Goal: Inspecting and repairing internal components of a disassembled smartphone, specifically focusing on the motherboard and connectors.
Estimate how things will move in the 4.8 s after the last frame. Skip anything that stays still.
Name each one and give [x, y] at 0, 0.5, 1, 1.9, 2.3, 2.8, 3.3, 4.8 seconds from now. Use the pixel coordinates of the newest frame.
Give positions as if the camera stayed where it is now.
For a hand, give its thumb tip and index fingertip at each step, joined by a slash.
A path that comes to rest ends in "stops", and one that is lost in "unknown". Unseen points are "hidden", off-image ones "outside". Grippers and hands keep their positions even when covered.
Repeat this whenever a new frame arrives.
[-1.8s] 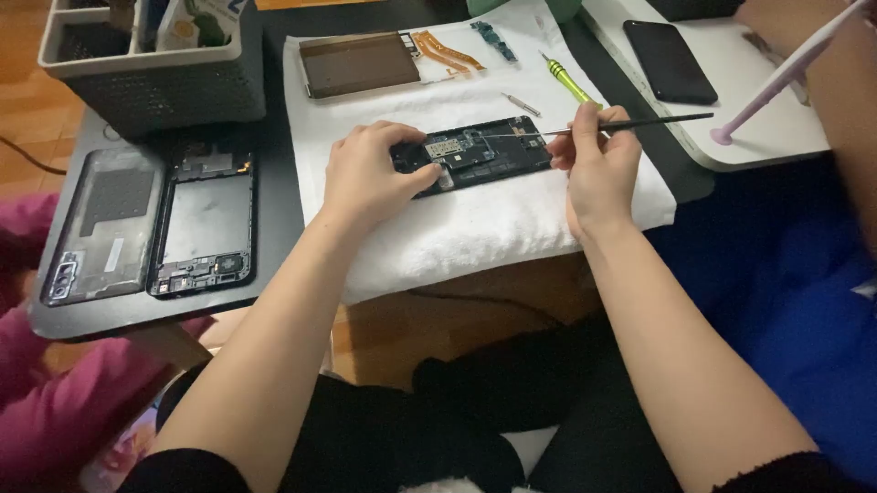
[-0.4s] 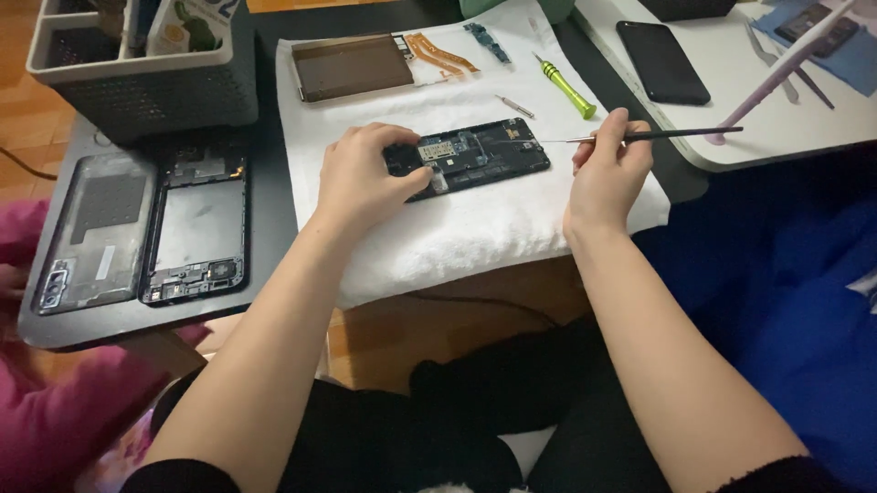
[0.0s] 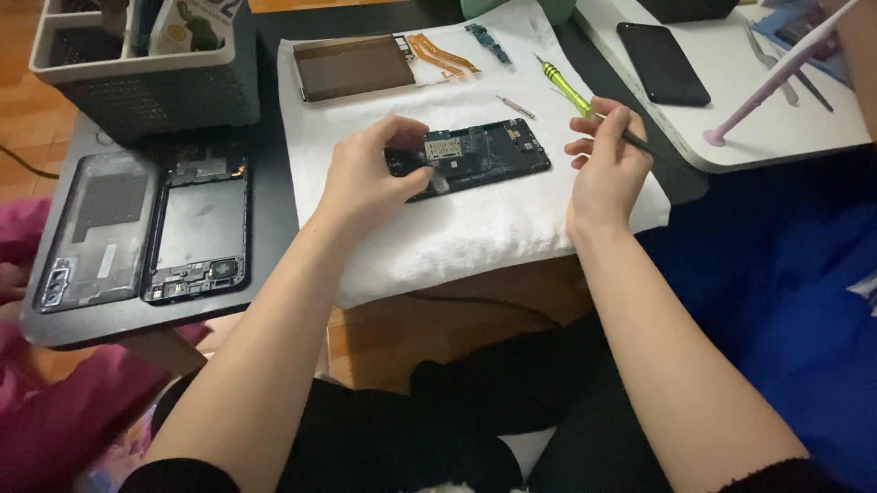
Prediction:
black-handled thin metal pick tool: [619, 130] [548, 160] [530, 155] [520, 165] [617, 125] [627, 127] [617, 128] [574, 119]
phone motherboard with silver shields: [452, 148] [455, 144] [450, 147] [448, 147] [444, 148] [435, 147] [417, 142] [416, 155]
left hand: [429, 175]/[428, 131] [421, 163]/[426, 132] [414, 162]/[423, 126] [414, 162]/[420, 132] [422, 158]/[420, 129] [420, 152]/[419, 124] [387, 132]/[404, 116] [374, 144]/[390, 118]
right hand: [626, 109]/[594, 108] [504, 152]/[501, 134] [494, 162]/[500, 140] [487, 170]/[489, 154] [594, 103]/[552, 119] [615, 108]/[588, 123] [614, 108]/[592, 120] [538, 103]/[542, 113]

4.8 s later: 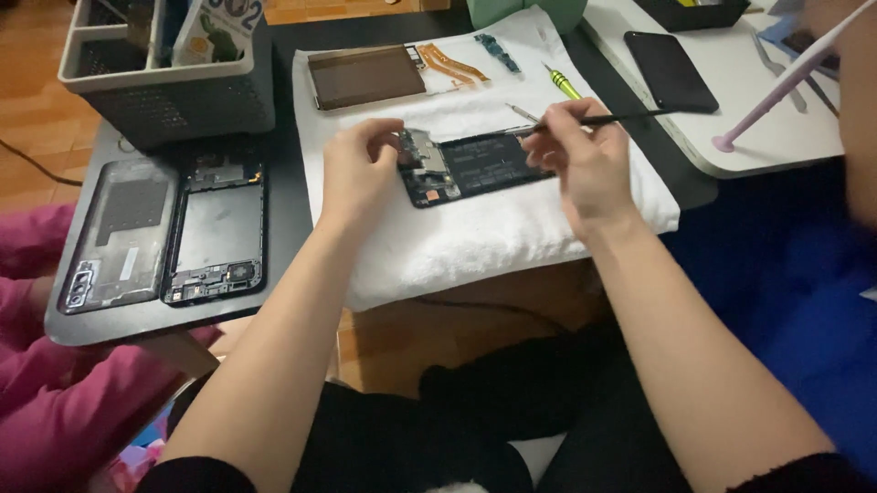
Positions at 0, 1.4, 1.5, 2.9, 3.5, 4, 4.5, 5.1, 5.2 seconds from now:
black-handled thin metal pick tool: [582, 122] [541, 141] stops
right hand: [547, 106]/[551, 116] [543, 118]/[534, 136] stops

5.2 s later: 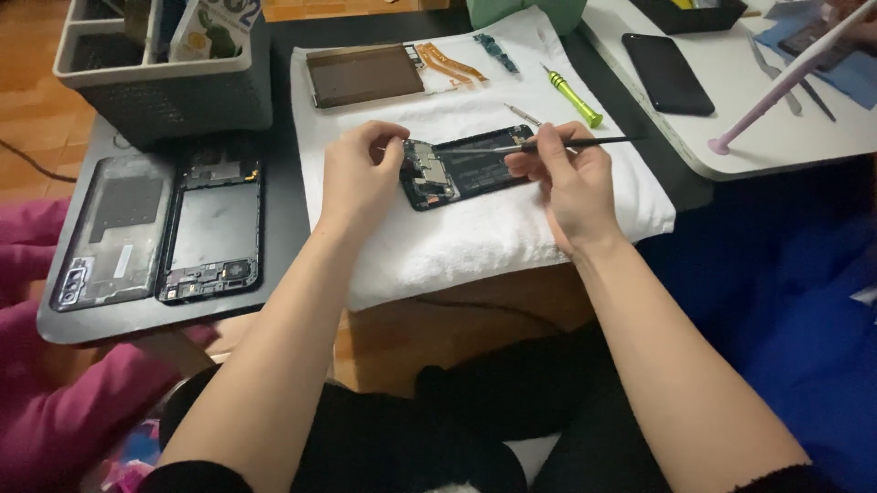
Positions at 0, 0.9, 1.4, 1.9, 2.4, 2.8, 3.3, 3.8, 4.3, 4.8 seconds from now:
right hand: [543, 122]/[534, 143] [548, 124]/[544, 139] [538, 130]/[546, 136] [531, 139]/[537, 142] stops

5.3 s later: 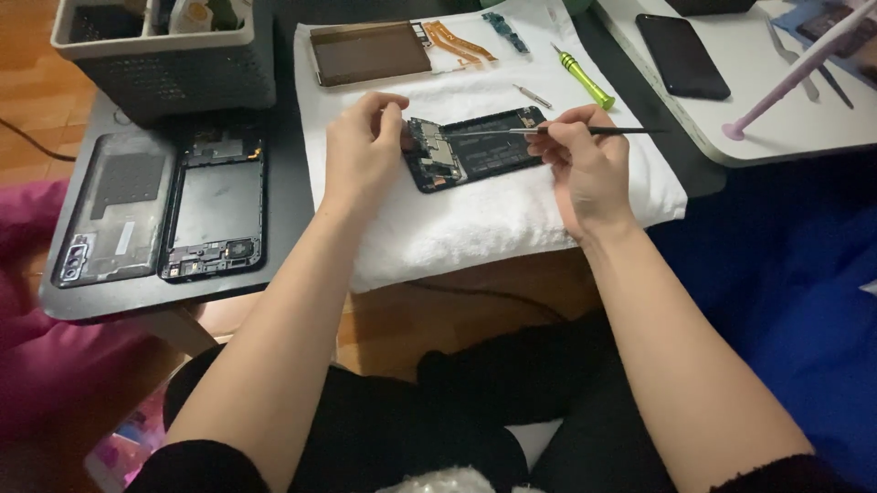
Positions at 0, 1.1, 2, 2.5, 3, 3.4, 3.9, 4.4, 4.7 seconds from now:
left hand: [391, 110]/[408, 104] [366, 82]/[401, 103] [398, 127]/[403, 103] [398, 127]/[405, 103] [395, 129]/[405, 105] [396, 128]/[407, 105] [401, 128]/[406, 105] stops
right hand: [549, 121]/[558, 122] [544, 125]/[555, 124] [535, 126]/[541, 119] [533, 125]/[539, 120] [530, 127]/[538, 122] [531, 126]/[540, 121] [533, 125]/[541, 119] [535, 124]/[543, 118] [551, 118]/[558, 118]

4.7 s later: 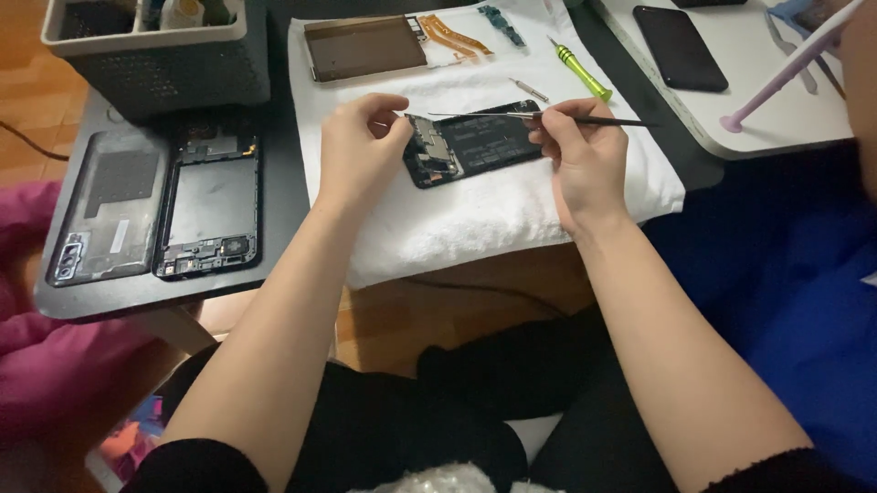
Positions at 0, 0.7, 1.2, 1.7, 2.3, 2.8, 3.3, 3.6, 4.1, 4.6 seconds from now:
black-handled thin metal pick tool: [551, 118] [551, 119] [554, 121] [579, 119] [581, 125] [576, 126] [574, 124] [573, 124] [572, 124] [562, 124]
left hand: [401, 122]/[411, 105] [396, 129]/[413, 111] [398, 130]/[405, 106] [397, 133]/[406, 124] [406, 149]/[407, 103] [416, 157]/[411, 119] [427, 162]/[411, 121] [424, 160]/[410, 121] [383, 143]/[404, 119] [387, 150]/[406, 120]
right hand: [547, 111]/[554, 112] [548, 114]/[558, 114] [554, 109]/[564, 113] [593, 95]/[575, 112] [614, 94]/[589, 125] [603, 93]/[584, 121] [603, 92]/[583, 121] [601, 92]/[581, 119] [603, 92]/[586, 122] [574, 96]/[562, 114]

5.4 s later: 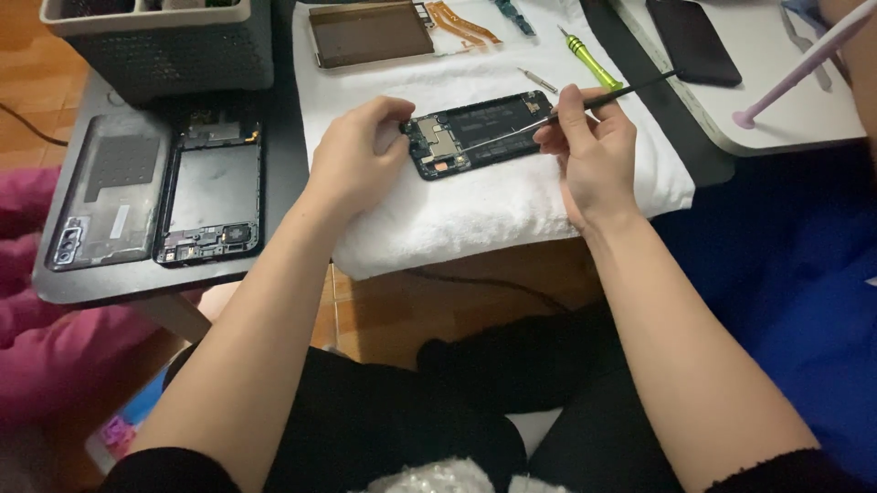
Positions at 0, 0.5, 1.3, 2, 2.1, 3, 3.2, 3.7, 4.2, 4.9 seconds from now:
black-handled thin metal pick tool: [562, 115] [557, 117] [574, 114] [619, 140] [623, 164] stops
phone motherboard with silver shields: [436, 140] [436, 140] [435, 138] [434, 133] [441, 115] [453, 298] [457, 343] [438, 345] [438, 345] [440, 335]
left hand: [393, 139]/[414, 112] [394, 139]/[413, 112] [411, 137]/[413, 105] [447, 149]/[446, 72] [446, 131]/[436, 54] [512, 63]/[506, 35] [451, 77]/[462, 54] [452, 186]/[416, 107] unknown
right hand: [568, 89]/[563, 102] [553, 96]/[557, 106] [598, 81]/[590, 102] [650, 154]/[603, 134] [667, 150]/[602, 130] [528, 91]/[519, 83] [535, 89]/[519, 82] [450, 380]/[439, 345] [436, 372]/[430, 356] [454, 341]/[433, 336]

